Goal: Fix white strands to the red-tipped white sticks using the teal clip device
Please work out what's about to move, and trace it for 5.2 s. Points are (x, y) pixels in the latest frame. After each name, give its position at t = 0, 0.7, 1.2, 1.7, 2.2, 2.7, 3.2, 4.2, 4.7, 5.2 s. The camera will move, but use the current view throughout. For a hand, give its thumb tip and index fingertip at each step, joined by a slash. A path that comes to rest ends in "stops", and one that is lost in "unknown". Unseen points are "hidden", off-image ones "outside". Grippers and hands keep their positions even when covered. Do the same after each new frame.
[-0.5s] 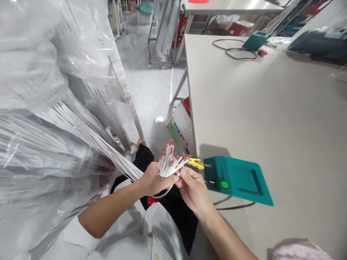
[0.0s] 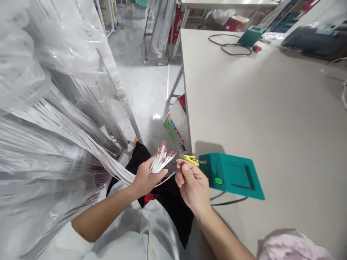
bundle of red-tipped white sticks: (159, 162) (159, 164) (159, 166) (159, 168) (159, 168) (156, 167) (145, 157) (156, 163) (152, 162) (156, 163)
left hand: (165, 170)/(165, 160) (168, 173)/(166, 173) (166, 178)/(164, 177) (165, 181)/(163, 180) (165, 181)/(163, 181) (167, 180)/(166, 171) (158, 166)/(158, 171) (166, 170)/(165, 172) (166, 168)/(165, 173) (169, 171)/(166, 170)
right hand: (185, 164)/(179, 161) (193, 164)/(190, 168) (193, 167)/(190, 169) (187, 168)/(182, 171) (185, 168)/(180, 170) (168, 174)/(167, 169) (172, 170)/(168, 171) (175, 170)/(169, 168) (171, 167)/(168, 172) (176, 168)/(171, 171)

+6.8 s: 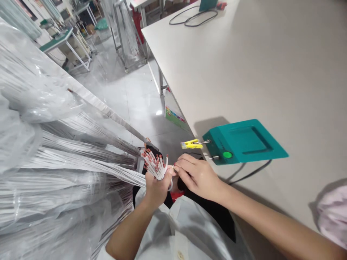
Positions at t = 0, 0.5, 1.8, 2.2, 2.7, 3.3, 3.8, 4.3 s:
bundle of red-tipped white sticks: (156, 166) (157, 165) (164, 169) (163, 160) (167, 142) (174, 143) (176, 143) (164, 150)
left hand: (171, 168)/(173, 175) (171, 168)/(173, 175) (175, 172)/(175, 164) (174, 166)/(174, 154) (181, 150)/(179, 142) (183, 152)/(180, 147) (181, 152)/(180, 149) (176, 157)/(174, 151)
right hand: (179, 168)/(177, 174) (176, 165)/(171, 166) (179, 167)/(177, 172) (192, 158)/(190, 154) (199, 145)/(199, 145) (199, 142)/(202, 146) (197, 148)/(194, 139) (187, 157)/(180, 152)

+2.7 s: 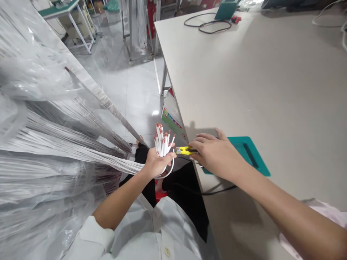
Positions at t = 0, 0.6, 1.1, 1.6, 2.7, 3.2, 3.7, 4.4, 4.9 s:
bundle of red-tipped white sticks: (162, 144) (169, 146) (171, 146) (158, 152) (156, 157) (156, 161) (160, 163) (147, 157) (150, 166)
left hand: (176, 154)/(174, 145) (176, 156)/(174, 151) (175, 156)/(173, 152) (169, 160)/(168, 153) (171, 167)/(167, 166) (167, 167)/(166, 164) (168, 170)/(166, 171) (161, 167)/(153, 177) (163, 177)/(160, 178)
right hand: (193, 151)/(192, 151) (194, 149)/(196, 152) (190, 154)/(189, 145) (181, 163)/(176, 156) (174, 163)/(173, 169) (167, 171)/(164, 177) (170, 168)/(167, 168) (173, 173)/(166, 173) (166, 176)/(162, 179)

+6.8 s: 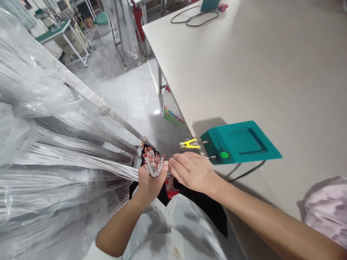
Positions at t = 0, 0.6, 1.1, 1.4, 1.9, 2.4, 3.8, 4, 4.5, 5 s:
bundle of red-tipped white sticks: (154, 165) (160, 183) (162, 169) (162, 159) (168, 143) (171, 143) (159, 153) (159, 155) (163, 153) (150, 149)
left hand: (167, 166)/(168, 173) (169, 175)/(171, 170) (172, 170)/(172, 170) (173, 165)/(173, 157) (181, 153)/(178, 144) (181, 151)/(178, 144) (178, 163)/(174, 149) (176, 165)/(173, 151) (177, 164)/(172, 160) (162, 152)/(162, 157)
right hand: (171, 165)/(169, 163) (176, 168)/(179, 171) (180, 166)/(175, 169) (192, 157)/(187, 152) (202, 142)/(199, 144) (201, 140)/(202, 147) (173, 159)/(172, 161) (172, 156)/(172, 161) (170, 160)/(169, 163) (174, 163)/(173, 164)

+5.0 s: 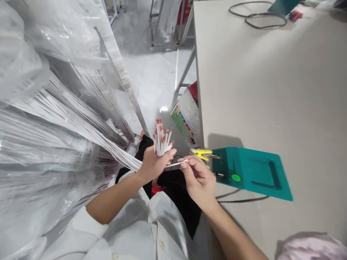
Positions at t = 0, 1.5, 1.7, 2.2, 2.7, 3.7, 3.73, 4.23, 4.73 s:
bundle of red-tipped white sticks: (162, 142) (168, 152) (170, 154) (161, 151) (165, 154) (162, 156) (162, 157) (163, 159) (167, 154)
left hand: (174, 149)/(171, 154) (182, 161)/(178, 166) (183, 167)/(179, 167) (181, 165)/(178, 170) (186, 166)/(179, 176) (180, 166)/(178, 167) (179, 166)/(177, 166) (178, 167)/(177, 160) (179, 165)/(180, 153)
right hand: (183, 164)/(181, 166) (192, 158)/(186, 154) (185, 168)/(182, 165) (187, 165)/(181, 164) (189, 167)/(185, 163) (188, 164)/(185, 170) (187, 164)/(185, 170) (188, 160)/(183, 164) (205, 162)/(203, 154)

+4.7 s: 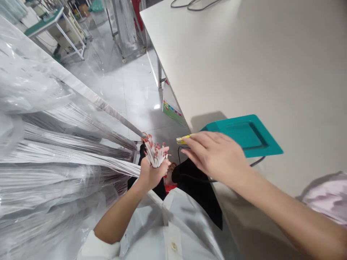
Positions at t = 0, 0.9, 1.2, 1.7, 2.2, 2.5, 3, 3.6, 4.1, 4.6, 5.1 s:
bundle of red-tipped white sticks: (156, 155) (169, 140) (164, 141) (158, 149) (152, 147) (162, 151) (141, 146) (160, 154) (152, 154) (154, 155) (143, 154)
left hand: (168, 161)/(167, 149) (178, 148)/(175, 140) (174, 149)/(172, 142) (174, 163)/(171, 145) (166, 156)/(163, 149) (175, 162)/(172, 158) (158, 149)/(158, 155) (169, 158)/(168, 159) (169, 159)/(169, 166) (171, 163)/(168, 172) (162, 163)/(162, 166)
right hand: (186, 150)/(183, 143) (195, 141)/(189, 135) (188, 146)/(185, 131) (173, 160)/(168, 159) (174, 158)/(172, 145) (169, 159)/(169, 166) (172, 156)/(173, 165) (175, 159)/(171, 156) (172, 156)/(169, 159) (175, 163)/(171, 159) (167, 162)/(163, 162)

